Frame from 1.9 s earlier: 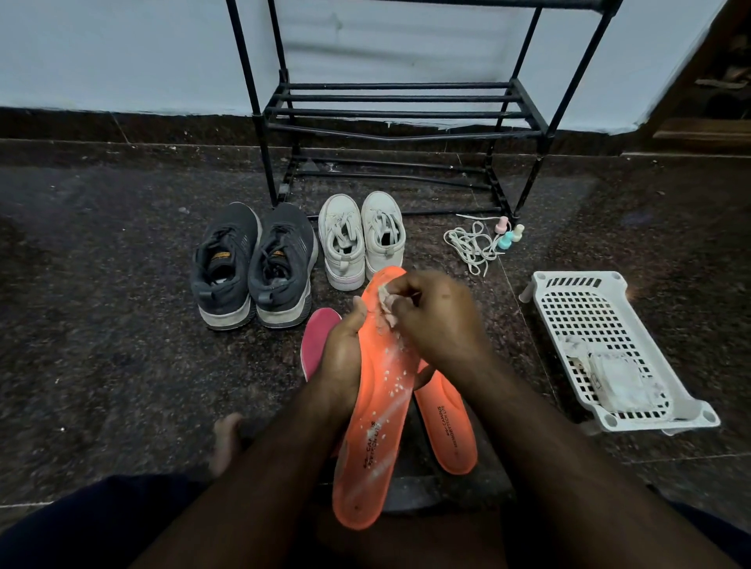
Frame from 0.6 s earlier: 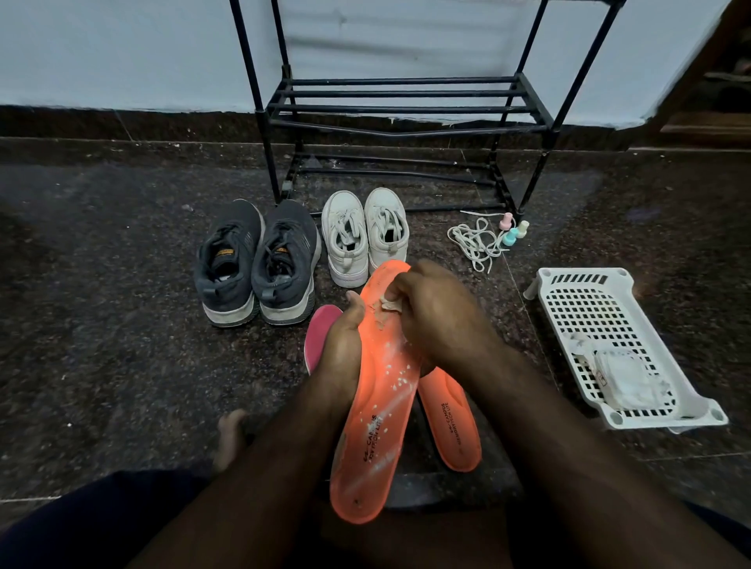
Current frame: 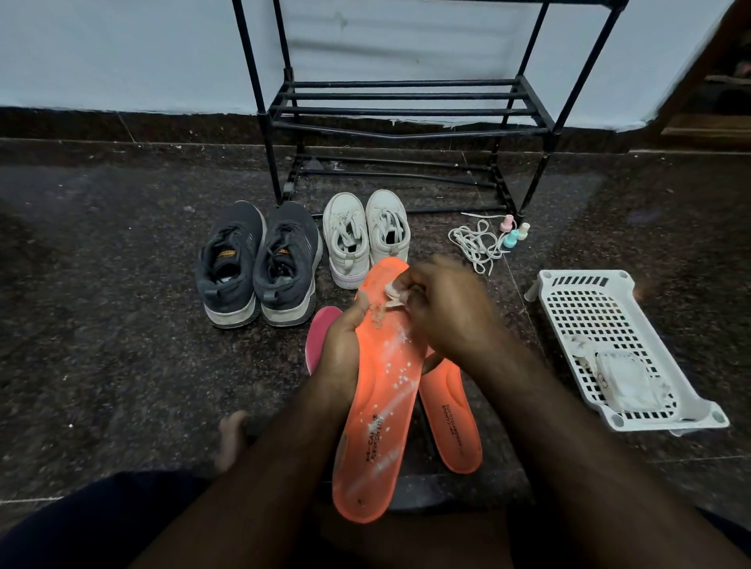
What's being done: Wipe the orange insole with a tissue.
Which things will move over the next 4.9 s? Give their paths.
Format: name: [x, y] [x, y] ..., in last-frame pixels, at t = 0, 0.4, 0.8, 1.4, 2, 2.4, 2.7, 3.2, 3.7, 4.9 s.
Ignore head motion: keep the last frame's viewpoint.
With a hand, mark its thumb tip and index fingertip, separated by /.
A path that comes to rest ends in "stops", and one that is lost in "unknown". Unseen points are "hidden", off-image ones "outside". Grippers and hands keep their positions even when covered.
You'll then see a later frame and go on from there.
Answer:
orange insole: [381, 389] [385, 382] [385, 377] [386, 370] [392, 345] [393, 351] [385, 347] [385, 342] [389, 342] [374, 326]
crumpled white tissue: [394, 294] [389, 308] [383, 320] [381, 312] [398, 298] [386, 287] [377, 321] [409, 286] [410, 293] [388, 321]
left hand: [371, 294]/[422, 304] [359, 294]/[411, 302] [350, 292]/[405, 301] [345, 288]/[404, 299] [370, 291]/[421, 300] [360, 293]/[413, 297] [346, 286]/[403, 297] [359, 283]/[417, 301] [371, 292]/[415, 309] [338, 282]/[392, 293]
right hand: [411, 292]/[394, 285] [402, 306]/[388, 301] [401, 314]/[387, 314] [391, 313]/[383, 308] [406, 299]/[400, 291] [395, 292]/[388, 283] [389, 322]/[375, 315] [419, 285]/[406, 271] [422, 291]/[408, 287] [394, 322]/[382, 313]

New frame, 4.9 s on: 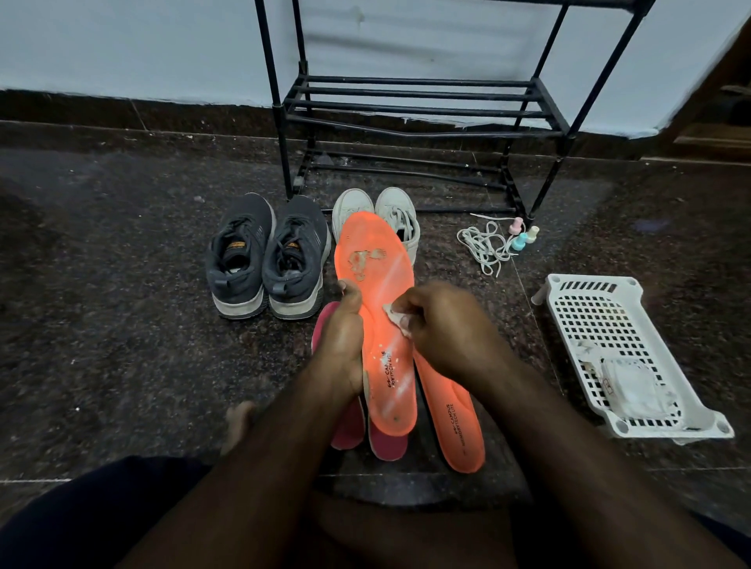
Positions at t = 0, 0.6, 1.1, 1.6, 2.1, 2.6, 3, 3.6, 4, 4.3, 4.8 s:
orange insole: [383, 323] [374, 316] [371, 312] [367, 308] [386, 289] [376, 272] [367, 272] [372, 272] [365, 273] [365, 270] [358, 273]
crumpled white tissue: [398, 318] [376, 348] [379, 355] [386, 332] [399, 314] [389, 324] [389, 325] [379, 343] [378, 348] [371, 347] [366, 344]
left hand: [348, 278]/[401, 291] [328, 272]/[386, 283] [329, 272]/[397, 286] [324, 260]/[394, 274] [366, 277]/[420, 291] [352, 271]/[416, 284] [345, 271]/[413, 285] [349, 273]/[412, 286] [339, 272]/[402, 285] [339, 272]/[398, 281] [334, 272]/[389, 282]
right hand: [404, 319]/[392, 309] [387, 346]/[372, 346] [394, 348]/[370, 348] [395, 330]/[378, 322] [407, 312]/[396, 300] [399, 322]/[388, 316] [399, 323]/[386, 322] [393, 344]/[372, 339] [394, 351]/[371, 351] [374, 346]/[361, 344] [376, 341]/[358, 333]

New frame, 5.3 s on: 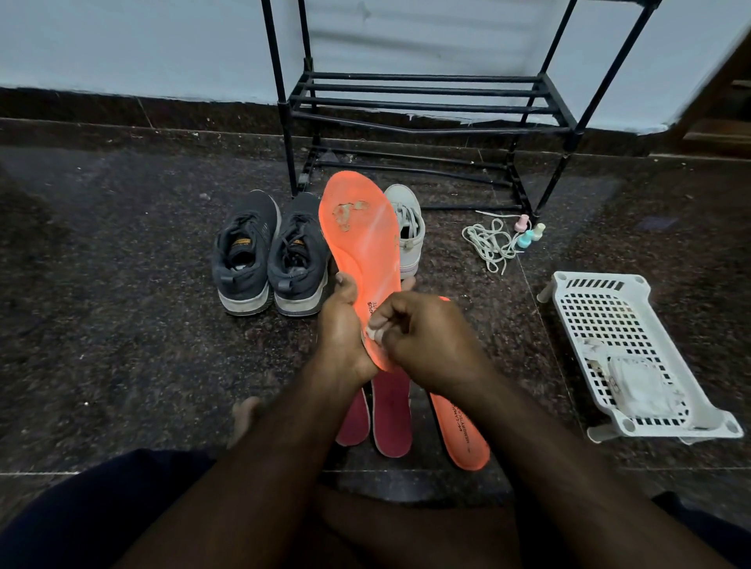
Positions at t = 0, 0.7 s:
orange insole: [370, 270] [388, 306]
crumpled white tissue: [377, 333] [414, 301]
left hand: [348, 272]/[406, 285] [375, 272]/[419, 276]
right hand: [389, 332]/[371, 326] [412, 296]/[417, 290]

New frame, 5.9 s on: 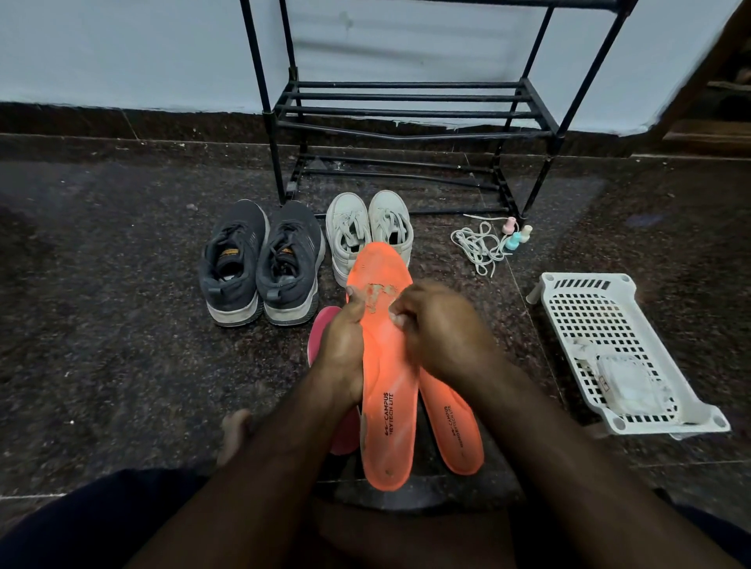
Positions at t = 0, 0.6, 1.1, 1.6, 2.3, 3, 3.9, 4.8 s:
crumpled white tissue: [395, 317] [404, 304] [412, 293] [408, 308] [403, 311] [414, 296] [395, 324] [380, 341]
right hand: [402, 318]/[392, 314] [407, 317]/[393, 312] [434, 291]/[418, 286] [427, 307]/[404, 297] [408, 310]/[403, 297] [423, 295]/[412, 289] [403, 321]/[388, 317] [386, 338]/[376, 340]

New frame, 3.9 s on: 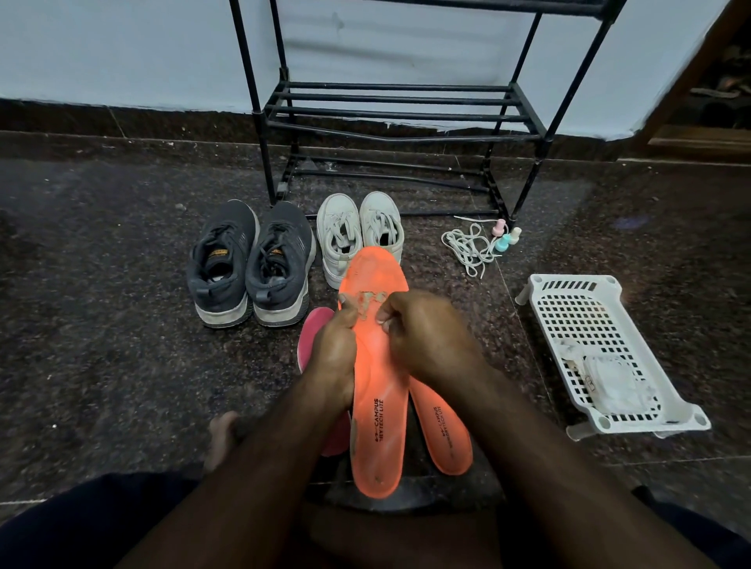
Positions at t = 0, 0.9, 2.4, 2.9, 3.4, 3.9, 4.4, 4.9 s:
orange insole: [379, 371] [377, 364] [380, 340] [382, 350] [378, 349] [383, 349] [385, 351] [378, 352]
crumpled white tissue: [385, 325] [370, 343] [396, 295] [394, 296] [390, 314] [414, 292] [416, 287] [375, 324]
left hand: [354, 299]/[392, 305] [343, 292]/[383, 299] [351, 286]/[409, 292] [366, 293]/[415, 301] [359, 290]/[410, 302] [373, 289]/[418, 303] [376, 286]/[418, 303] [367, 294]/[408, 307]
right hand: [393, 322]/[378, 318] [376, 339]/[365, 341] [403, 295]/[393, 283] [404, 296]/[393, 292] [397, 308]/[390, 302] [417, 290]/[413, 277] [418, 284]/[418, 276] [380, 324]/[373, 316]

